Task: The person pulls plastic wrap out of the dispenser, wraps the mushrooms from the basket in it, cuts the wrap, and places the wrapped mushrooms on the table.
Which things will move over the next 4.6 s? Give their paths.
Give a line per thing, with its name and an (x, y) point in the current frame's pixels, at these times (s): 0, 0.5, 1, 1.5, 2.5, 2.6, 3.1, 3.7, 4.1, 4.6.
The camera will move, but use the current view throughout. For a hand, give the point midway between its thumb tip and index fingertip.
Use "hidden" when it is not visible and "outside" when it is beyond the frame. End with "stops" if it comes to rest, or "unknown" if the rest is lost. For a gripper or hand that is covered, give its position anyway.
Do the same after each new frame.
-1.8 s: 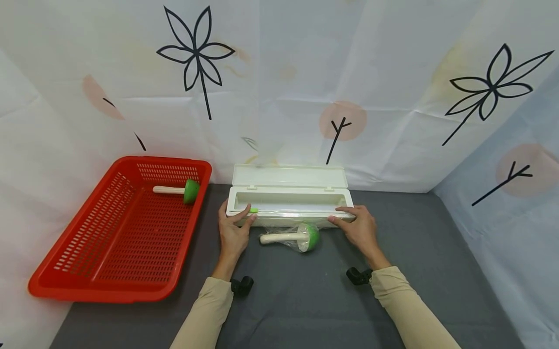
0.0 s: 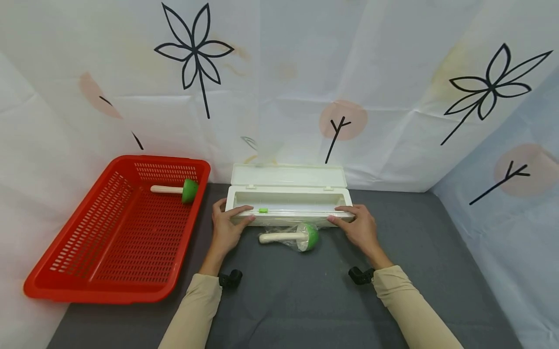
small green slide cutter: (263, 210) (263, 210) (262, 210) (266, 209) (299, 210) (309, 209) (322, 210) stops
right hand: (334, 215) (305, 210) (262, 212) (266, 212) (301, 211) (309, 212) (323, 212) (335, 207) stops

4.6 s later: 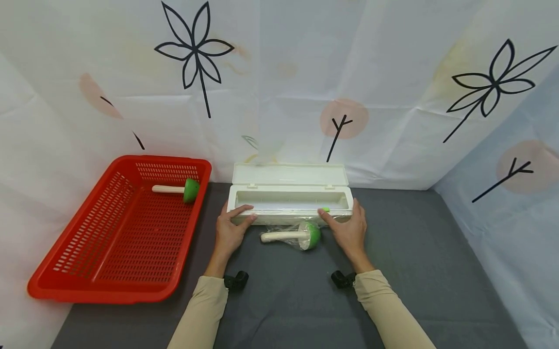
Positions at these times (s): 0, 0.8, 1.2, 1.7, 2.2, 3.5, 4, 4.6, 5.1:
green-capped toy mushroom in plastic wrap: (298, 236) (298, 236) (298, 236) (298, 240) (296, 243) (305, 244) (307, 240) (309, 241) (314, 234)
small green slide cutter: (326, 209) (352, 210) stops
left hand: (253, 213) (252, 212) (242, 208) (244, 228) (272, 240) (294, 244) stops
right hand: (336, 205) (350, 204) (332, 226) (310, 236) (311, 239) (307, 226) (305, 229) (306, 236) (315, 215)

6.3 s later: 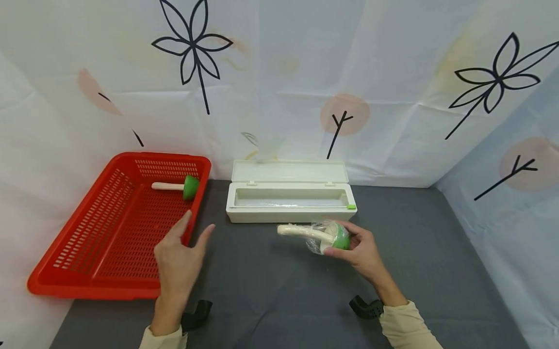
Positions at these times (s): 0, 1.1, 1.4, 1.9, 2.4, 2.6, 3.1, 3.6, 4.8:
green-capped toy mushroom in plastic wrap: (321, 235) (393, 229) (422, 230) (435, 221) (432, 218) (433, 219) (439, 223) stops
left hand: (202, 220) (186, 236) (185, 236) (185, 236) (185, 236) (186, 236) (185, 236) (186, 235) (251, 206)
right hand: (326, 238) (404, 236) (433, 233) (444, 223) (440, 221) (450, 219) (444, 214) (384, 228) (335, 211)

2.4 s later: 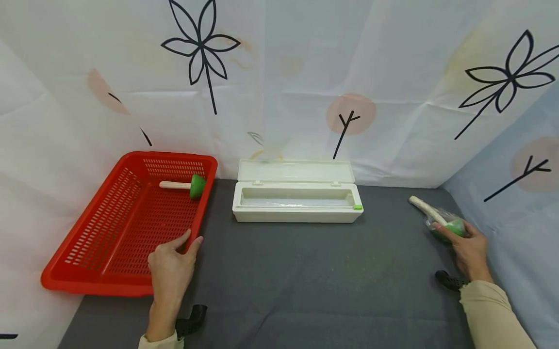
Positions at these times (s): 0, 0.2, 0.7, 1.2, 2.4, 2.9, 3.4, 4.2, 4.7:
green-capped toy mushroom in plastic wrap: (442, 219) (443, 221) (452, 225) stops
clear plastic wrap sheet: hidden hidden hidden hidden (299, 205) (299, 194) (303, 180) (304, 174) (305, 167)
left hand: (192, 234) (193, 234) (192, 235) (193, 233) (257, 205) (256, 184) (256, 167) (251, 152) (250, 142)
right hand: (449, 222) (458, 220) (452, 215) (391, 228) (341, 211) (342, 193) (354, 169) (360, 161) (367, 150)

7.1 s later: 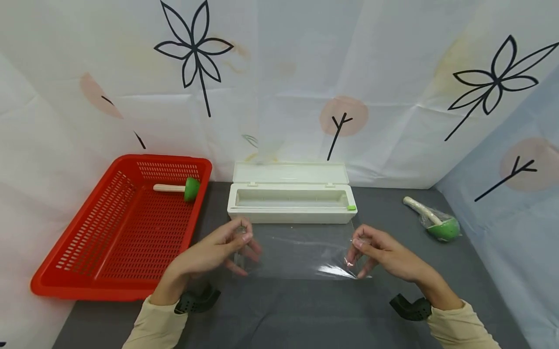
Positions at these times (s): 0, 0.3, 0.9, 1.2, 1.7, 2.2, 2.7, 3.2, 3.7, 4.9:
green-capped toy mushroom: (181, 189) (181, 189) (181, 189) (181, 189) (181, 189) (181, 189) (181, 189) (184, 188) (184, 187) (202, 187)
clear plastic wrap sheet: (297, 248) (295, 255) (293, 276) (293, 272) (291, 261) stops
left hand: (250, 239) (254, 290) (258, 303) (260, 288) (259, 274) (252, 255) (186, 192) (187, 183) (189, 186) (204, 188)
right hand: (353, 248) (345, 284) (330, 301) (327, 287) (329, 267) unknown

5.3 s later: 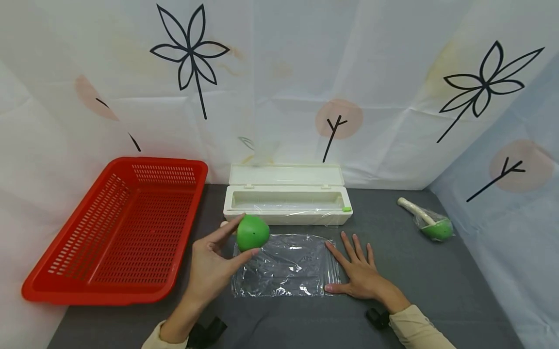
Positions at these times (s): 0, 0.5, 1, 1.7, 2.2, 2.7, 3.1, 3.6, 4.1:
green-capped toy mushroom: (248, 232) (285, 265) (297, 260) (302, 262) (303, 261) (302, 262) (302, 262) (302, 256) (300, 247)
clear plastic wrap sheet: (287, 263) (287, 263) (287, 263) (287, 263) (287, 263) (287, 263) (288, 261) (288, 255) (287, 248)
left hand: (249, 234) (289, 265) (309, 259) (316, 260) (317, 258) (270, 264) (241, 296) (243, 277) (240, 249)
right hand: (326, 266) (326, 265) (326, 266) (328, 269) (332, 267) (339, 284) (335, 292) (338, 280) (337, 249)

